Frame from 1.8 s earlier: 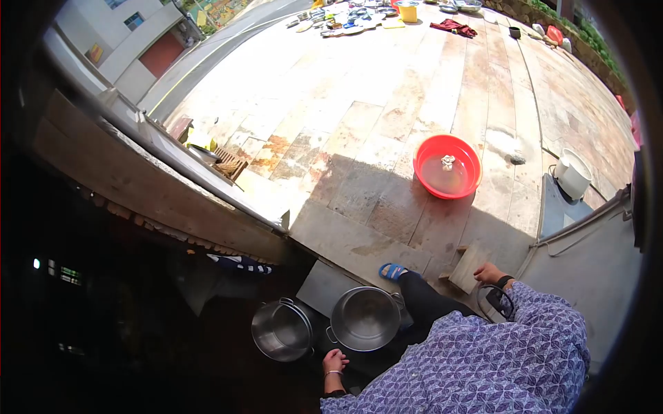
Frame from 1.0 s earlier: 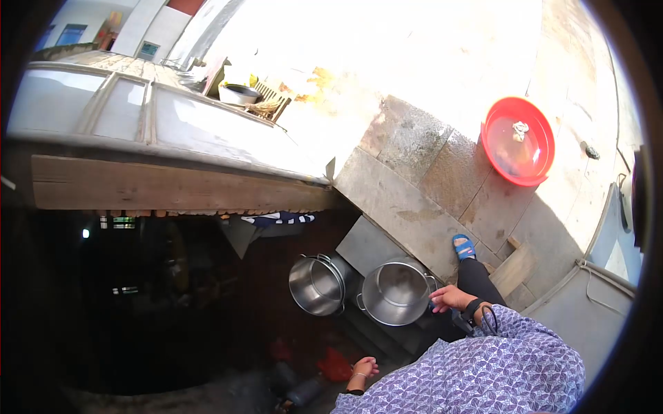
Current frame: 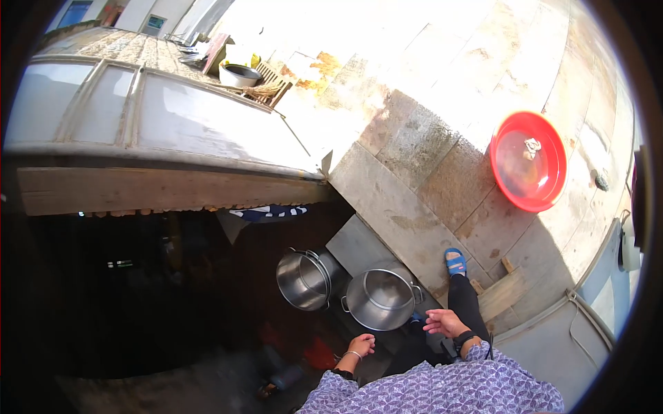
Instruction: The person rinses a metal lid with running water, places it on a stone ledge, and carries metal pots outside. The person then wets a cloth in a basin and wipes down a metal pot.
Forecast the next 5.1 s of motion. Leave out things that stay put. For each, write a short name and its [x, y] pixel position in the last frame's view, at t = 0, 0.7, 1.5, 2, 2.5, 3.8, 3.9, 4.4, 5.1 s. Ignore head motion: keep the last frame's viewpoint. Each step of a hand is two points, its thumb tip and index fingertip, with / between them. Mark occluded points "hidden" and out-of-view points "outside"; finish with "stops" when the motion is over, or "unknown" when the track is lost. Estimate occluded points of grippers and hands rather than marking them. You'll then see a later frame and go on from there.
tall steel stockpot: [381, 297] [381, 297] [381, 297] [381, 297] [381, 297] [380, 298] [380, 298] [371, 289] [419, 253]
left hand: [374, 336]/[375, 335] [382, 332]/[383, 329] [398, 312]/[398, 311] [409, 300]/[408, 300] [408, 308]/[407, 309] [417, 303]/[413, 302] [415, 304]/[413, 303] [385, 304]/[383, 306] [406, 277]/[410, 272]
right hand: [432, 313]/[427, 312] [418, 313]/[416, 312] [427, 294]/[424, 294] [430, 288]/[426, 288] [421, 304]/[418, 304] [425, 312]/[421, 311] [424, 313]/[419, 312] [416, 312]/[412, 311] [432, 290]/[428, 290]

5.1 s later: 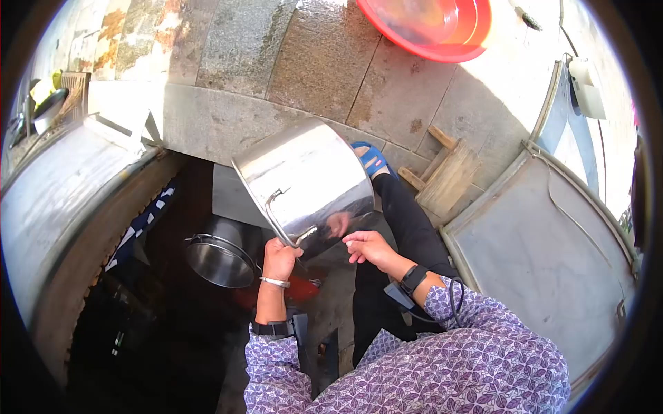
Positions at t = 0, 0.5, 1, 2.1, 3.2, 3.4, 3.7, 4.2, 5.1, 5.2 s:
tall steel stockpot: [306, 186] [336, 78] [318, 72] [283, 51] [259, 84] stops
wide steel pot: [221, 263] [221, 263] [221, 263] [221, 263] [221, 263] [221, 263] [221, 263] [225, 258] [205, 292] [202, 280]
left hand: [299, 249]/[301, 239] [308, 130]/[305, 124] [277, 87]/[279, 72] [220, 56]/[203, 60] [272, 271]/[275, 271] [263, 275]/[266, 274] [246, 282]/[253, 282] [249, 277]/[250, 278] [247, 325]/[243, 323] [244, 317]/[240, 315]
right hand: [349, 242]/[344, 240] [346, 223]/[339, 221] [397, 146]/[389, 141] [455, 102]/[452, 98] [289, 196]/[290, 189] [253, 229]/[254, 224] [213, 250]/[217, 243] [223, 234]/[221, 228] [213, 281]/[214, 282] [216, 269]/[216, 270]

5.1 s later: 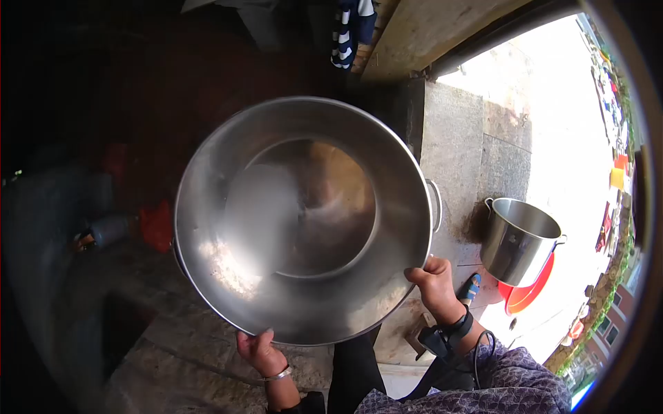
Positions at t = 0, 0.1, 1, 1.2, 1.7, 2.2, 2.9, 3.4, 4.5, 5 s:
wide steel pot: [304, 220] [350, 218] [475, 172] [478, 173] [472, 181] stops
steel pot with two handles: [270, 165] [270, 165] [270, 165] [270, 165] [263, 190] [231, 190] [338, 192] [357, 210] [352, 211] [352, 211]
left hand: [268, 328]/[254, 314] [300, 323]/[288, 311] [438, 183]/[434, 184] [440, 183]/[433, 179] [316, 217]/[306, 216] [219, 183]/[218, 185] [358, 219]/[355, 223] [421, 238]/[415, 238] [493, 286]/[488, 278] [561, 256]/[567, 246]
right hand: [411, 271]/[405, 271] [446, 276]/[441, 275] [502, 220]/[499, 219] [500, 221]/[499, 220] [474, 252]/[467, 255] [446, 286]/[442, 293] [462, 307]/[456, 313] [463, 315]/[458, 319] [506, 302]/[502, 305] [529, 296]/[525, 296]

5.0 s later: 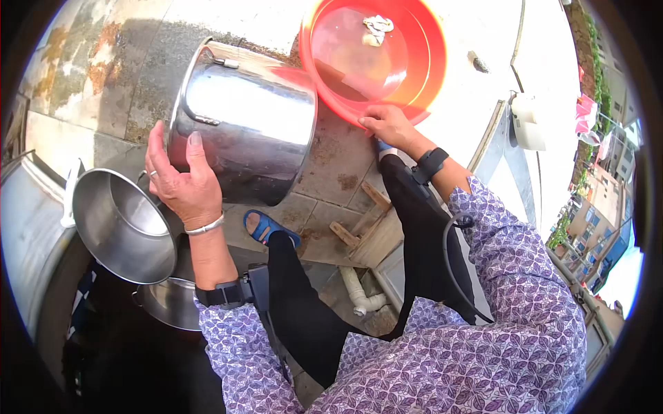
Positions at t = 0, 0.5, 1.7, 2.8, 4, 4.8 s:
tall steel stockpot: [247, 122] [248, 124] [284, 175] [296, 174] [296, 178] [302, 168]
beige cleaning cloth: [377, 29] [370, 79] [300, 144] [322, 134] [285, 165] [293, 134]
left hand: [191, 131]/[160, 120] [182, 123]/[157, 120] [267, 199]/[252, 189] [289, 171]/[281, 172] [270, 202]/[258, 193] [268, 193]/[258, 186]
right hand: [362, 117]/[363, 119] [378, 60]/[373, 48] [325, 144]/[309, 128] [323, 125]/[319, 125] [304, 160]/[300, 146] [309, 141]/[287, 142]

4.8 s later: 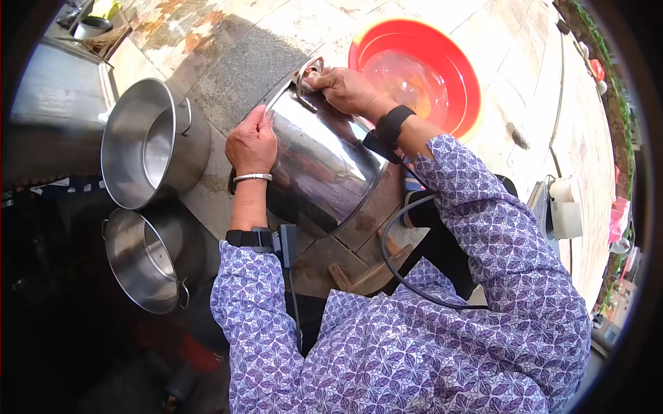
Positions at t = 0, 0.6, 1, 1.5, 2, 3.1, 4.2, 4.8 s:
tall steel stockpot: [316, 155] [321, 150] [335, 166] [321, 184] [324, 183] [339, 175] [348, 170] [360, 167]
beige cleaning cloth: [312, 80] [340, 87] [296, 111] [271, 130] [284, 142] [323, 120] [342, 107] [361, 98]
left hand: [269, 111]/[265, 107] [273, 106]/[269, 104] [279, 115]/[276, 114] [267, 155]/[260, 145] [273, 174]/[266, 160] [285, 181]/[276, 170] [290, 161]/[285, 156] [312, 147]/[305, 151]
right hand: [323, 90]/[305, 85] [343, 97]/[336, 96] [304, 140]/[300, 116] [277, 144]/[283, 135] [295, 156]/[299, 153] [301, 106]/[300, 110] [330, 92]/[313, 90] [371, 106]/[363, 106]

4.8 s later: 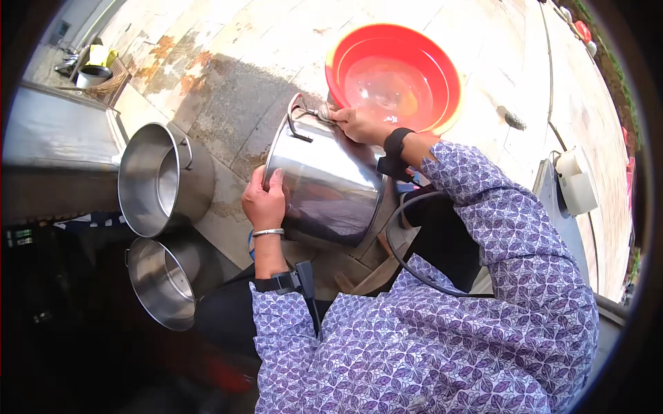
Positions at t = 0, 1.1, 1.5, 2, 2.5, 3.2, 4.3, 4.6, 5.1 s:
tall steel stockpot: [326, 176] [316, 184] [317, 184] [303, 183] [304, 181] [306, 169] [304, 169] [293, 171] [288, 170]
beige cleaning cloth: [327, 114] [303, 113] [303, 124] [300, 132] [297, 132] [348, 127] [342, 126] [293, 122] [309, 126]
left hand: [279, 166]/[276, 170] [268, 148]/[266, 139] [269, 145]/[269, 137] [246, 135]/[250, 135] [246, 131]/[249, 141] [242, 133]/[247, 144] [237, 138]/[239, 145] [227, 144]/[235, 149] [212, 160]/[219, 163]
right hand: [337, 119]/[332, 121] [309, 120]/[301, 119] [303, 122]/[305, 127] [304, 131]/[292, 128] [295, 126]/[289, 125] [338, 100]/[337, 105] [330, 104]/[330, 105] [285, 131]/[283, 125] [299, 139]/[302, 126]

